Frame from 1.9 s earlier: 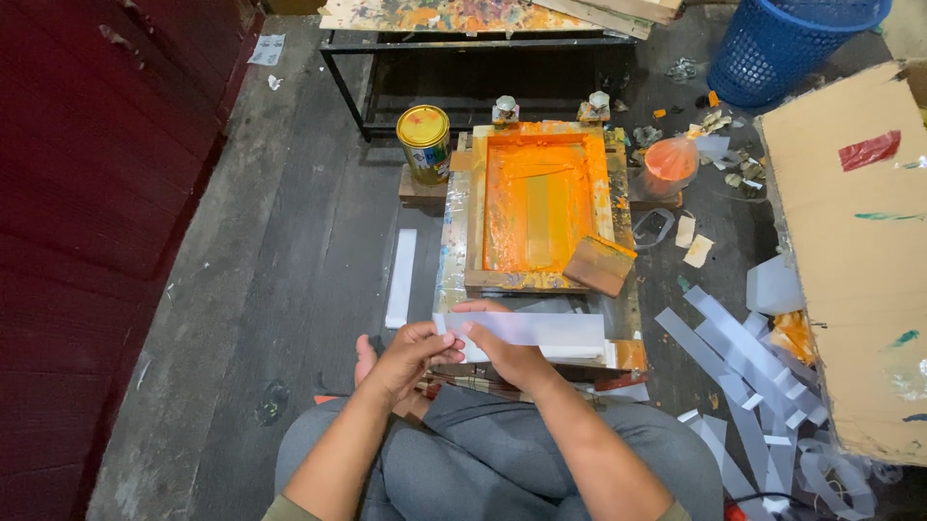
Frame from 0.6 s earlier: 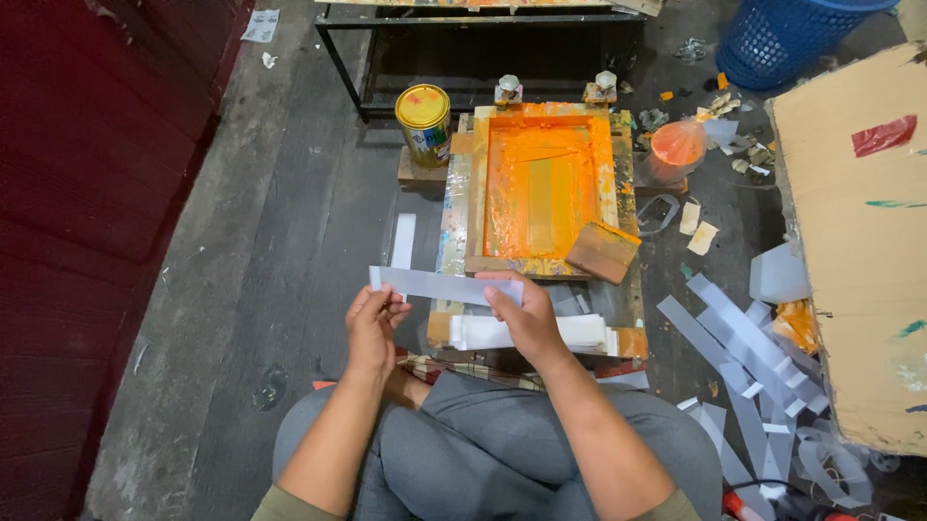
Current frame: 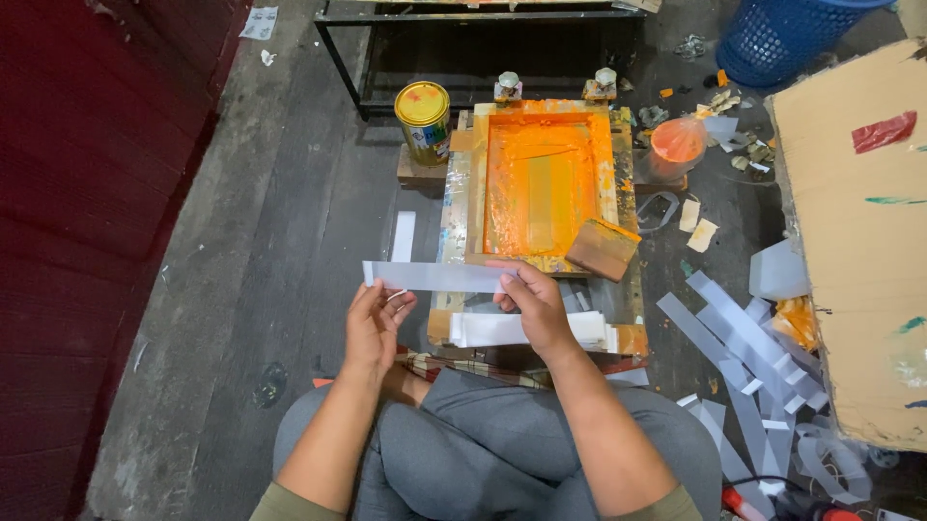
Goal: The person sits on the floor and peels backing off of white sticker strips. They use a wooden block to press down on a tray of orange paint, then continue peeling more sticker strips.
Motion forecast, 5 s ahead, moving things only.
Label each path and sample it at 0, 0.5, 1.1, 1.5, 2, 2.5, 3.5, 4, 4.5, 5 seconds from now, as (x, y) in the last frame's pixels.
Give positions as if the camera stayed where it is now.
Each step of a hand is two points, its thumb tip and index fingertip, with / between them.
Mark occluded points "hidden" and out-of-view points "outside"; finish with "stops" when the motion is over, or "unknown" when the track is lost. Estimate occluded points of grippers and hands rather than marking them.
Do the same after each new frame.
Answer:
translucent white sticker strip: (439, 278) (411, 290) (389, 304) (396, 306) (421, 300) (453, 286) (477, 273) (474, 268) (480, 271) (481, 272)
left hand: (377, 283)/(383, 287) (419, 294)/(440, 280) (442, 318)/(447, 305) (436, 311)/(446, 305) (433, 299)/(455, 301) (423, 295)/(446, 296) (413, 292)/(411, 286) (411, 293)/(409, 286) (399, 294)/(409, 278) (416, 294)/(405, 284)
right hand: (505, 275)/(492, 262) (485, 301)/(465, 278) (464, 327)/(442, 296) (470, 318)/(449, 290) (495, 301)/(474, 280) (523, 280)/(507, 266) (542, 267)/(540, 254) (542, 261)/(538, 244) (547, 267)/(541, 258) (549, 262)/(558, 237)

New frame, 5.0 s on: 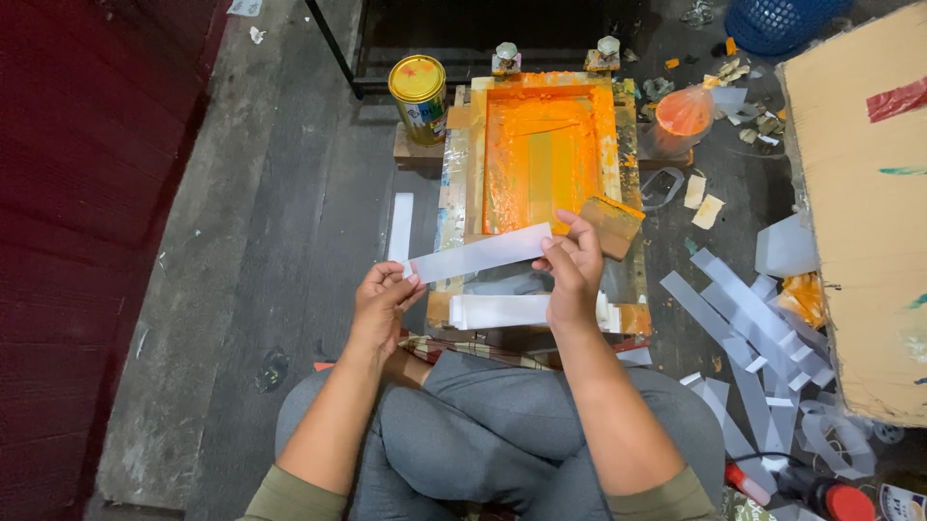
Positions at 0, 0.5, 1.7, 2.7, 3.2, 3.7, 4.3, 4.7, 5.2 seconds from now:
translucent white sticker strip: (479, 253) (497, 272) (516, 287) (461, 284) (438, 277) (433, 264) (414, 271) (392, 290) (404, 292)
left hand: (415, 278)/(403, 268) (428, 283)/(412, 269) (457, 313)/(450, 294) (401, 286)/(394, 275) (380, 280)/(371, 271) (376, 270)/(371, 268) (421, 274)/(421, 246) (450, 294)/(457, 271) (456, 308)/(451, 289)
right hand: (549, 242)/(558, 216) (485, 272)/(481, 248) (456, 303)/(439, 287) (470, 285)/(460, 269) (478, 277)/(470, 260) (501, 258)/(489, 250) (492, 281)/(471, 260) (470, 305)/(447, 279) (462, 312)/(442, 285)

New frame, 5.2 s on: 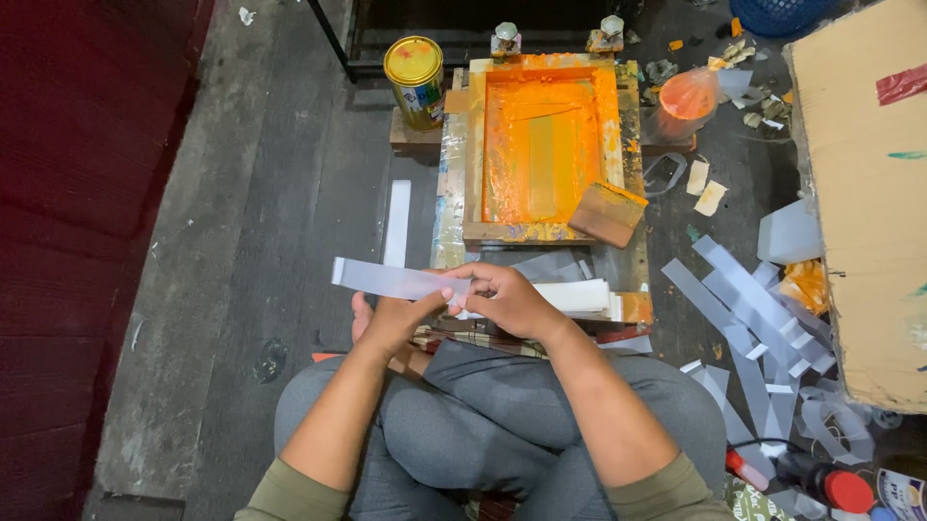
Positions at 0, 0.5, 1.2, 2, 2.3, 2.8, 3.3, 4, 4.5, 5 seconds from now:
translucent white sticker strip: (401, 282) (399, 280) (426, 265) (466, 254) (475, 264) (472, 257) (474, 264) (482, 259) (478, 251) (476, 243)
left hand: (454, 298)/(449, 279) (446, 290)/(413, 269) (420, 286)/(391, 269) (413, 261)/(417, 258) (411, 262)/(407, 247) (406, 258)/(400, 249) (423, 268)/(417, 258) (433, 271)/(430, 265) (438, 274)/(435, 269) (445, 282)/(442, 273)
right hand: (461, 302)/(440, 275) (471, 292)/(450, 268) (505, 257)/(493, 248) (542, 243)/(537, 248) (542, 243)/(539, 247) (523, 243)/(516, 238) (470, 272)/(474, 274) (467, 283)/(470, 279) (474, 270)/(478, 269) (480, 256)/(483, 257)

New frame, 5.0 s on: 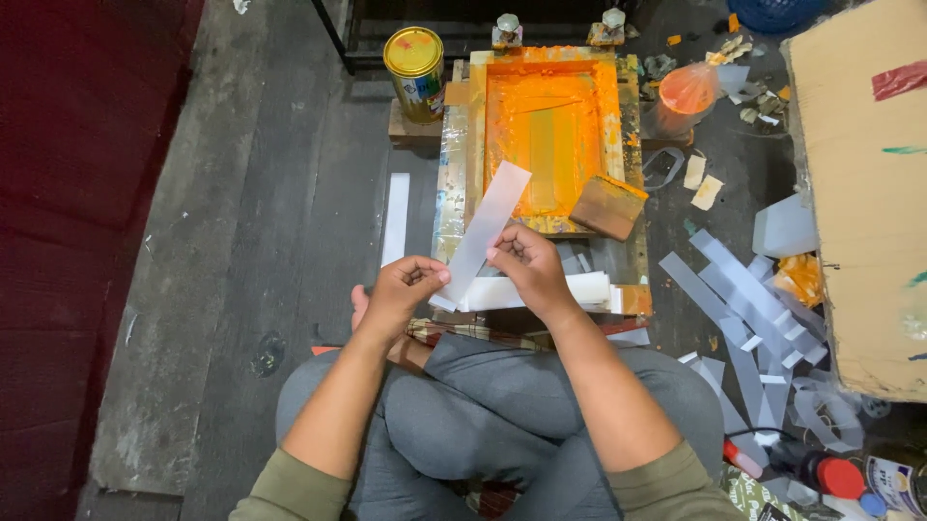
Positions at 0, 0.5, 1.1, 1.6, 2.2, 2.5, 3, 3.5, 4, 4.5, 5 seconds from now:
translucent white sticker strip: (482, 236) (472, 212) (402, 193) (414, 230) (405, 228) stops
left hand: (451, 275)/(447, 266) (428, 265)/(424, 258) (362, 232)/(361, 227) (378, 258)/(387, 257) (372, 263)/(382, 261) (377, 247)/(341, 227) (354, 219)/(292, 204) (434, 276)/(382, 217) (497, 339)/(494, 280) (506, 313)/(496, 274) (503, 316)/(495, 275)
right hand: (487, 249)/(490, 250) (465, 225)/(466, 229) (379, 175)/(386, 157) (401, 198)/(401, 179) (380, 206)/(404, 182) (376, 202)/(397, 173) (345, 224)/(385, 166) (564, 271)/(580, 239) (569, 317)/(569, 274) (578, 314)/(574, 272) (581, 310)/(576, 272)

